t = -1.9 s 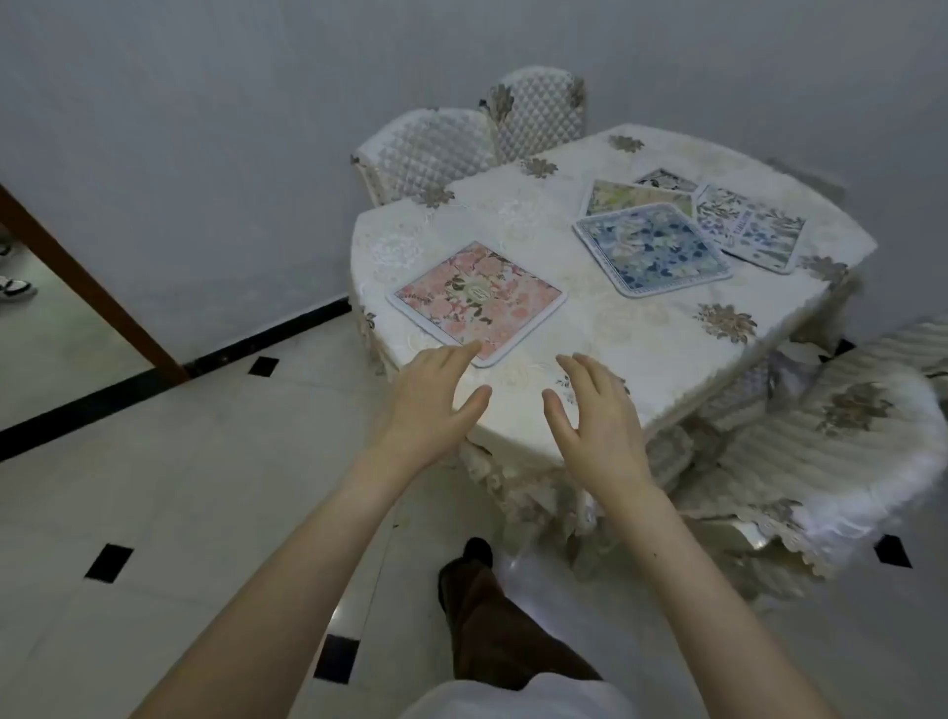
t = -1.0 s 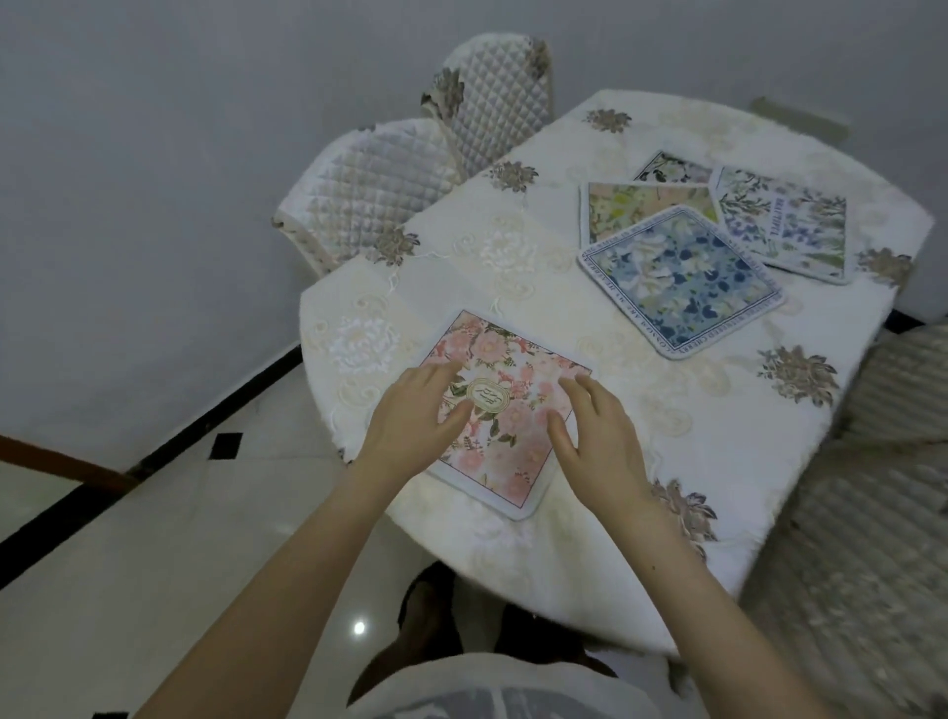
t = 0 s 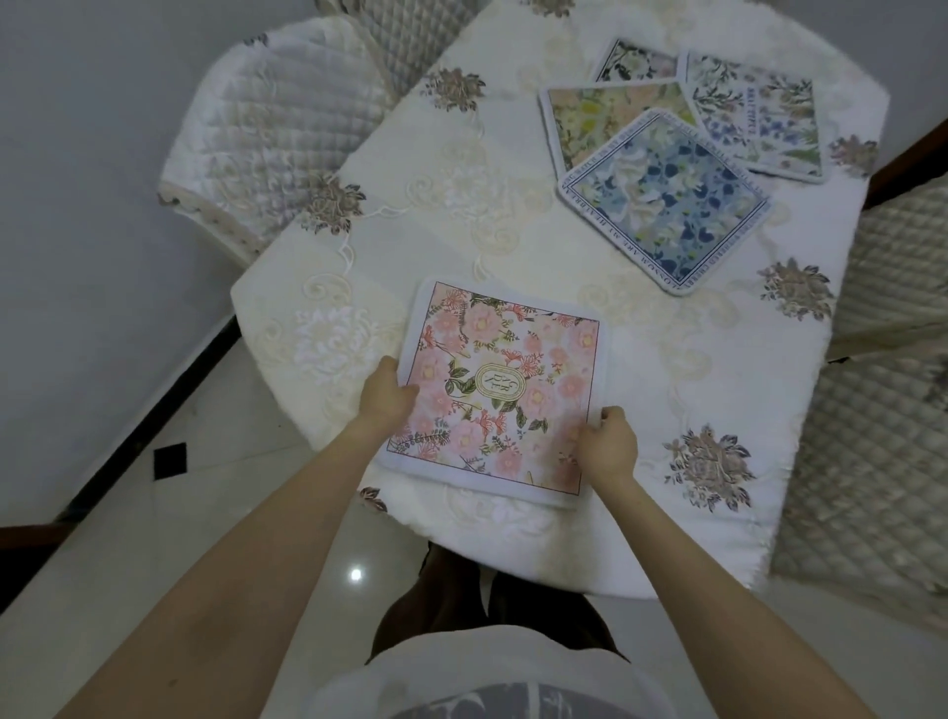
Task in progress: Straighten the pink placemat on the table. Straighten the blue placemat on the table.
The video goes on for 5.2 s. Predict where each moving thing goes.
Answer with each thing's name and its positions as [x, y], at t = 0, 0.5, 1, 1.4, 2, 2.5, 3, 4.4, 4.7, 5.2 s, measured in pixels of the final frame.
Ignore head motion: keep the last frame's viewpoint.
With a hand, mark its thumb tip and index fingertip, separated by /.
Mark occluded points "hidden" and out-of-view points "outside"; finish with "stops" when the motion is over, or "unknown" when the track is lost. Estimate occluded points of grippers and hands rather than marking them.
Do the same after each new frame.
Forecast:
pink floral placemat: [499, 384] [511, 391] [509, 391] [509, 393] [497, 406] [493, 414] [493, 417] [486, 425] stops
left hand: [412, 384]/[401, 375] [444, 435]/[400, 415] [496, 366]/[493, 308] [490, 356]/[471, 308] [425, 378]/[411, 368] [457, 426]/[455, 360] [451, 439]/[454, 368] [457, 432]/[458, 378] [498, 369]/[499, 349] [633, 445]/[660, 389]
right hand: [585, 432]/[596, 422] [610, 388]/[613, 374] [573, 432]/[620, 422] [566, 456]/[602, 473] [584, 441]/[620, 404] [510, 451]/[539, 391] [494, 476]/[524, 416] [504, 462]/[535, 422] [556, 412]/[577, 390] [670, 471]/[706, 422]

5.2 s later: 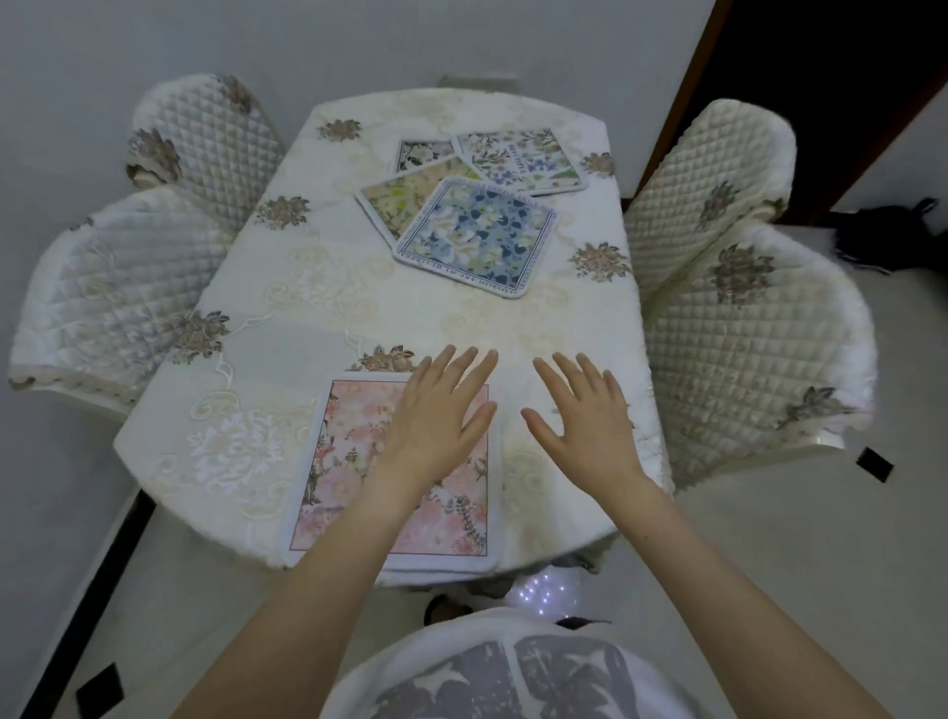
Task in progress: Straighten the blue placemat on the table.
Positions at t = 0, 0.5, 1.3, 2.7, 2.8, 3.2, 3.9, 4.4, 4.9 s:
blue floral placemat: [476, 233] [476, 233] [476, 233] [476, 233] [476, 233] [476, 233] [480, 232] [486, 237] [519, 270]
left hand: [490, 399]/[491, 351] [713, 456]/[696, 406] [716, 334]/[687, 304] [725, 221]/[685, 212] [702, 209]/[664, 203] [595, 207]/[566, 197] [481, 245]/[449, 247] [489, 253]/[459, 256] [532, 290]/[502, 297]
right hand: [527, 408]/[540, 363] [745, 466]/[743, 416] [748, 325]/[731, 290] [728, 197]/[694, 183] [705, 189]/[674, 175] [603, 174]/[577, 163] [499, 210]/[482, 198] [505, 216]/[488, 202] [537, 250]/[517, 236]

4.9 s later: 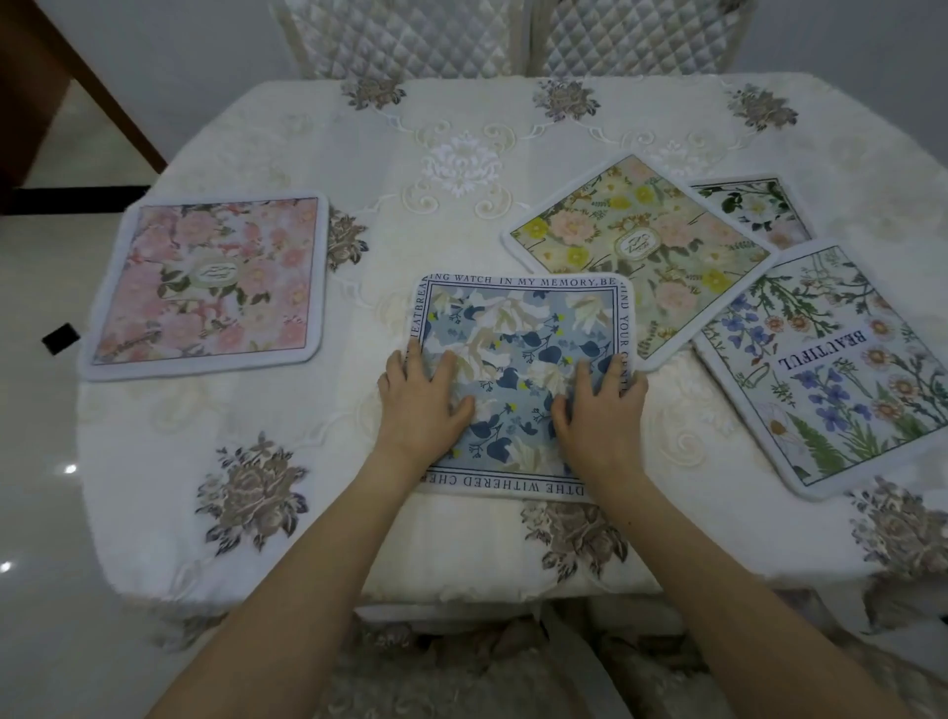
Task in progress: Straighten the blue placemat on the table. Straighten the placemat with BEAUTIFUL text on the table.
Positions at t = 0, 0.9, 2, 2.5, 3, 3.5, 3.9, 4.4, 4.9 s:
blue floral placemat: [518, 377] [481, 402] [422, 426] [421, 429] [419, 438] stops
left hand: [468, 393]/[447, 350] [394, 419]/[375, 400] [374, 462]/[362, 406] [371, 460]/[347, 407] [368, 475]/[341, 420] [348, 472]/[342, 417] [421, 652]/[424, 543] outside outside
right hand: [559, 396]/[588, 361] [581, 402]/[587, 395] [452, 447]/[463, 396] [460, 451]/[469, 407] [464, 475]/[472, 426] [464, 486]/[481, 426] [574, 679]/[596, 591] outside outside

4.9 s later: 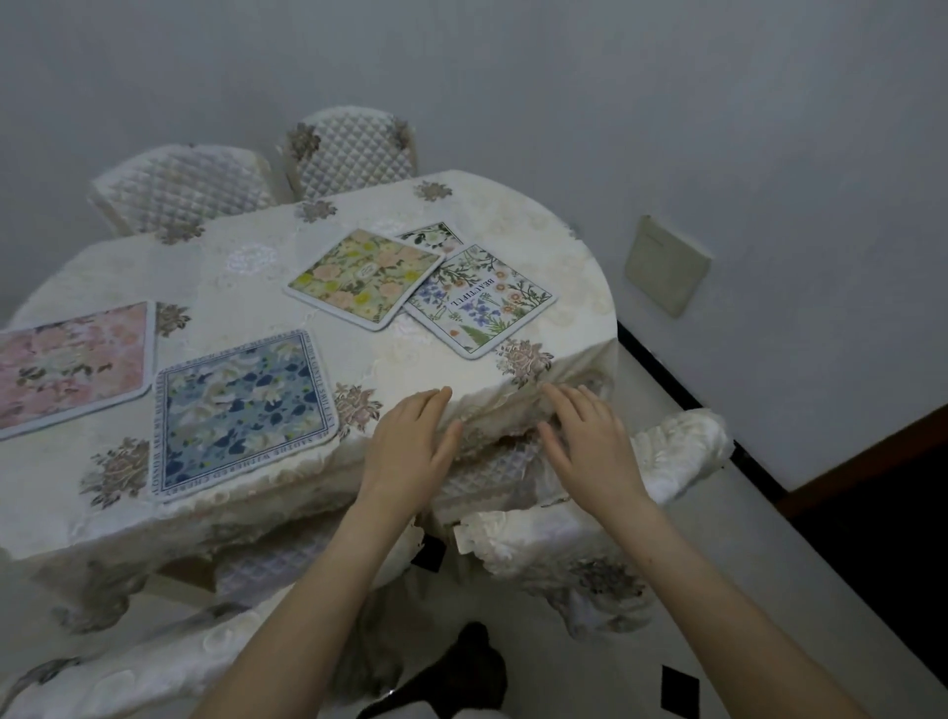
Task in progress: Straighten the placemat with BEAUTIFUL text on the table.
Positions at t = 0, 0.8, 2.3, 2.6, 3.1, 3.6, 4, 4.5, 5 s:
wildflower placemat with BEAUTIFUL text: [476, 297] [476, 297] [478, 313] [477, 323] stops
left hand: [456, 418]/[448, 388] [477, 313]/[464, 299] [444, 341]/[423, 331] [441, 353]/[423, 344] [455, 348]/[428, 327] [470, 338]/[447, 324] [487, 277]/[462, 266] [596, 331]/[561, 314] [677, 375]/[645, 344]
right hand: [545, 424]/[548, 386] [543, 302]/[538, 283] [524, 305]/[529, 297] [525, 316]/[531, 308] [519, 320]/[515, 304] [506, 320]/[499, 308] [529, 262]/[519, 250] [650, 318]/[638, 296] [739, 361]/[727, 334]

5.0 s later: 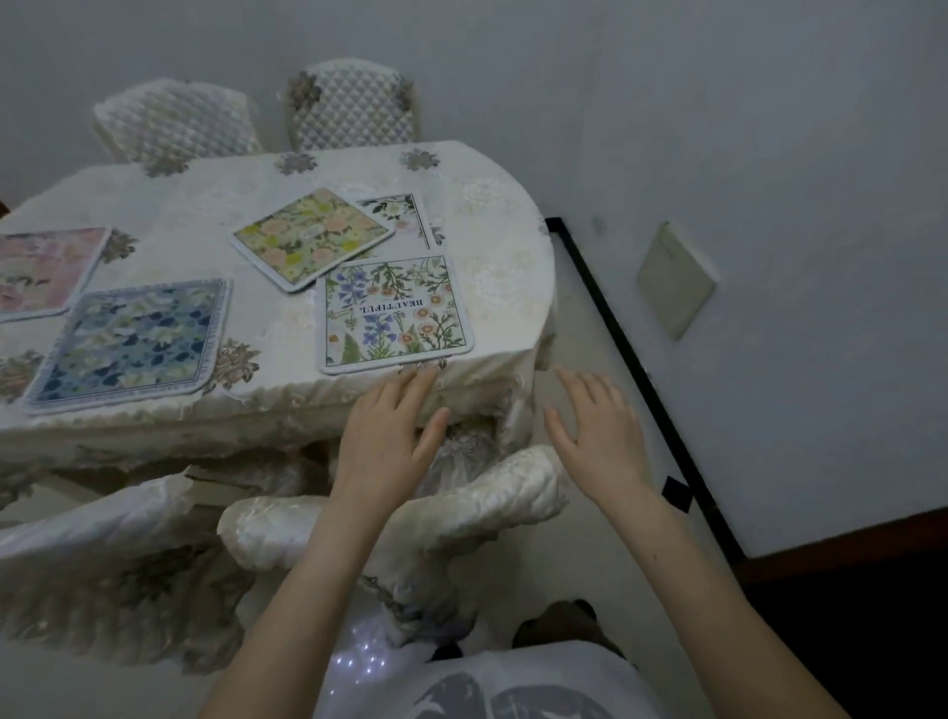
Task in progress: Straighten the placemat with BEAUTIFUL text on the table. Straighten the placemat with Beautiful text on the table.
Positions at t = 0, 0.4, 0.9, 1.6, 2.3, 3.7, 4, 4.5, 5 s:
white placemat with Beautiful script: [396, 227] [396, 227] [396, 227] [396, 227] [396, 227] [396, 227] [389, 225] [386, 219] [385, 200]
yellow-green floral placemat: [311, 234] [311, 234] [311, 234] [311, 234] [311, 234] [311, 234] [311, 234] [311, 234] [319, 206]
left hand: [443, 407]/[431, 365] [614, 353]/[591, 322] [694, 282]/[665, 263] [620, 138]/[600, 136] [560, 110]/[537, 111] [409, 181]/[390, 195] [405, 184]/[390, 200] [405, 179]/[391, 190] [408, 183]/[384, 175]
right hand: [549, 407]/[560, 372] [683, 354]/[678, 327] [735, 283]/[723, 263] [649, 142]/[643, 130] [568, 106]/[551, 100] [397, 175]/[381, 184] [396, 185]/[382, 195] [386, 180]/[382, 193] [379, 156]/[376, 157]

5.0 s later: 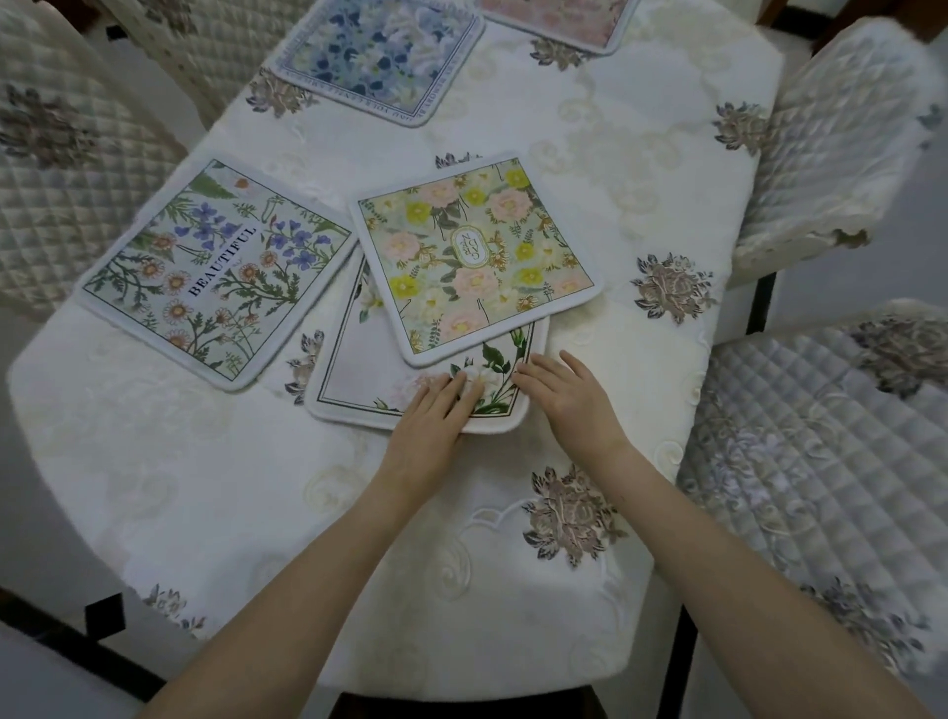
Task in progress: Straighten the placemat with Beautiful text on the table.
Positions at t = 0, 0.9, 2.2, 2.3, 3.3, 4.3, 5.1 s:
white placemat with Beautiful script: [422, 348] [498, 401] [496, 370] [498, 369] [505, 377] [566, 399] [593, 444]
yellow-green floral placemat: [470, 248] [534, 283] [588, 189] stops
left hand: [448, 415]/[476, 373] [527, 451]/[525, 401] [543, 270]/[555, 239] [534, 288]/[546, 255] [443, 387]/[428, 338] [552, 444]/[549, 389] [531, 426]/[511, 373]
right hand: [551, 398]/[528, 377] [596, 442]/[584, 406] [541, 422]/[564, 379] [543, 421]/[564, 380] [605, 418]/[613, 385] [582, 455]/[602, 403] [620, 414]/[632, 364]

